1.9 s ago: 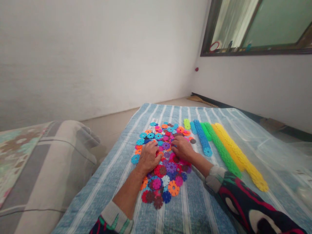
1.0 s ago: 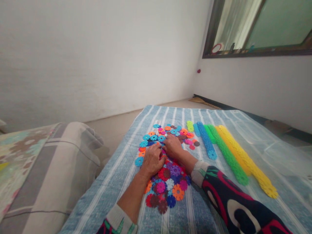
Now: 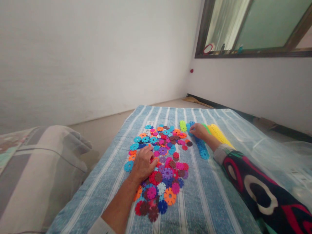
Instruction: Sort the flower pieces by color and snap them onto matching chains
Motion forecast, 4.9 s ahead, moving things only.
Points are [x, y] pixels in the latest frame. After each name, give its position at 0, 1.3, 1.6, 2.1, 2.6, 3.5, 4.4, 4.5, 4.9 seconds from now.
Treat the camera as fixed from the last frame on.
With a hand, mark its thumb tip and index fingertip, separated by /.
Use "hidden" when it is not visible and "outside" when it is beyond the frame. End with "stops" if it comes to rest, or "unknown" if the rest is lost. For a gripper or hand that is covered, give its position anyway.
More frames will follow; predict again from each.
small light blue flower piece: [156, 148] [155, 148] [157, 144] [189, 129] [190, 132] hidden hidden hidden hidden
right hand: [192, 132]/[190, 132] [155, 149]/[157, 151] [160, 144]/[159, 146] [190, 129]/[190, 132] [192, 132]/[193, 135] [181, 164]/[181, 168] [181, 165]/[182, 169] stops

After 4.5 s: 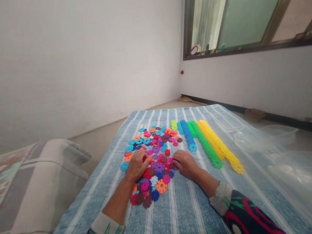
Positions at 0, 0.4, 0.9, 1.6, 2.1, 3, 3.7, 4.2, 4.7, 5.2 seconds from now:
small light blue flower piece: hidden hidden hidden hidden hidden [165, 147] [163, 147] [173, 151] [183, 133] [180, 131]
left hand: [149, 158]/[147, 160] [146, 158]/[147, 159] [147, 158]/[149, 159] [148, 157]/[150, 155] [160, 152]/[163, 148] [164, 151]/[165, 150] [161, 149]/[163, 151] [171, 154]/[173, 157] [159, 150]/[161, 148] [161, 152]/[162, 151]
right hand: [172, 160]/[173, 164] [173, 161]/[174, 165] [174, 162]/[175, 166] [173, 162]/[174, 166] [173, 161]/[173, 165] [173, 160]/[173, 164] [173, 160]/[173, 162] [175, 155]/[172, 157] [184, 134]/[183, 137] [183, 130]/[183, 133]

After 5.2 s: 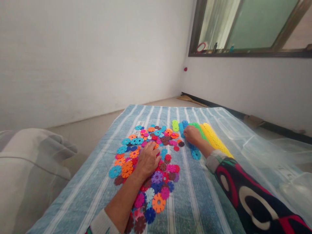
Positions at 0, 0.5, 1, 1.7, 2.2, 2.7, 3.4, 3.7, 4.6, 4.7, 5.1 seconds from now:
small light blue flower piece: [164, 153] [164, 153] [164, 153] [164, 153] [164, 153] [163, 152] [178, 138] [183, 134] hidden hidden hidden
right hand: [186, 132]/[185, 136] [185, 132]/[185, 134] [184, 135]/[184, 134] [184, 134]/[184, 133] [170, 147]/[170, 147] [166, 152]/[165, 151] unknown

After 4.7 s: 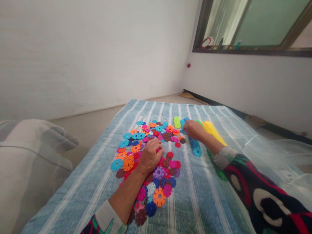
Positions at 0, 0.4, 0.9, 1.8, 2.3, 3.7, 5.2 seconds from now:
small light blue flower piece: hidden hidden hidden [162, 134] [185, 130] hidden hidden
left hand: [162, 149]/[162, 151] [162, 149]/[162, 151] [158, 148]/[159, 151] [158, 148]/[160, 150] [158, 148]/[160, 151] [159, 150]/[160, 152] [185, 147]/[186, 147]
right hand: [185, 130]/[185, 133] [189, 129]/[188, 131] [179, 134]/[179, 135] [163, 141]/[163, 142] [186, 129]/[187, 132] [178, 141]/[176, 141] [184, 149]/[179, 150]

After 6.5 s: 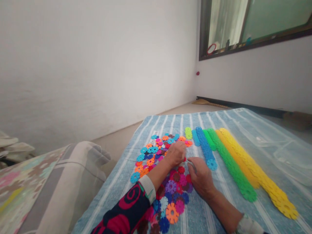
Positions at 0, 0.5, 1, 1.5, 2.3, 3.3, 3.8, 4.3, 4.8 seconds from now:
small light blue flower piece: [176, 138] [176, 138] [176, 138] [176, 138] [176, 135] [179, 142] [197, 141] [198, 140] [196, 142]
left hand: [185, 152]/[187, 150] [182, 156]/[180, 156] unknown

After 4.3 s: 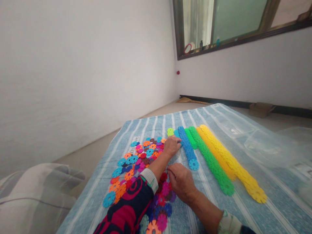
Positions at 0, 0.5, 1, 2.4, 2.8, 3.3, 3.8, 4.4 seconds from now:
left hand: [179, 144]/[181, 143] [176, 148]/[177, 146] [164, 141]/[165, 141] [160, 145]/[160, 143] [159, 142]/[158, 142] [158, 139]/[159, 137] unknown

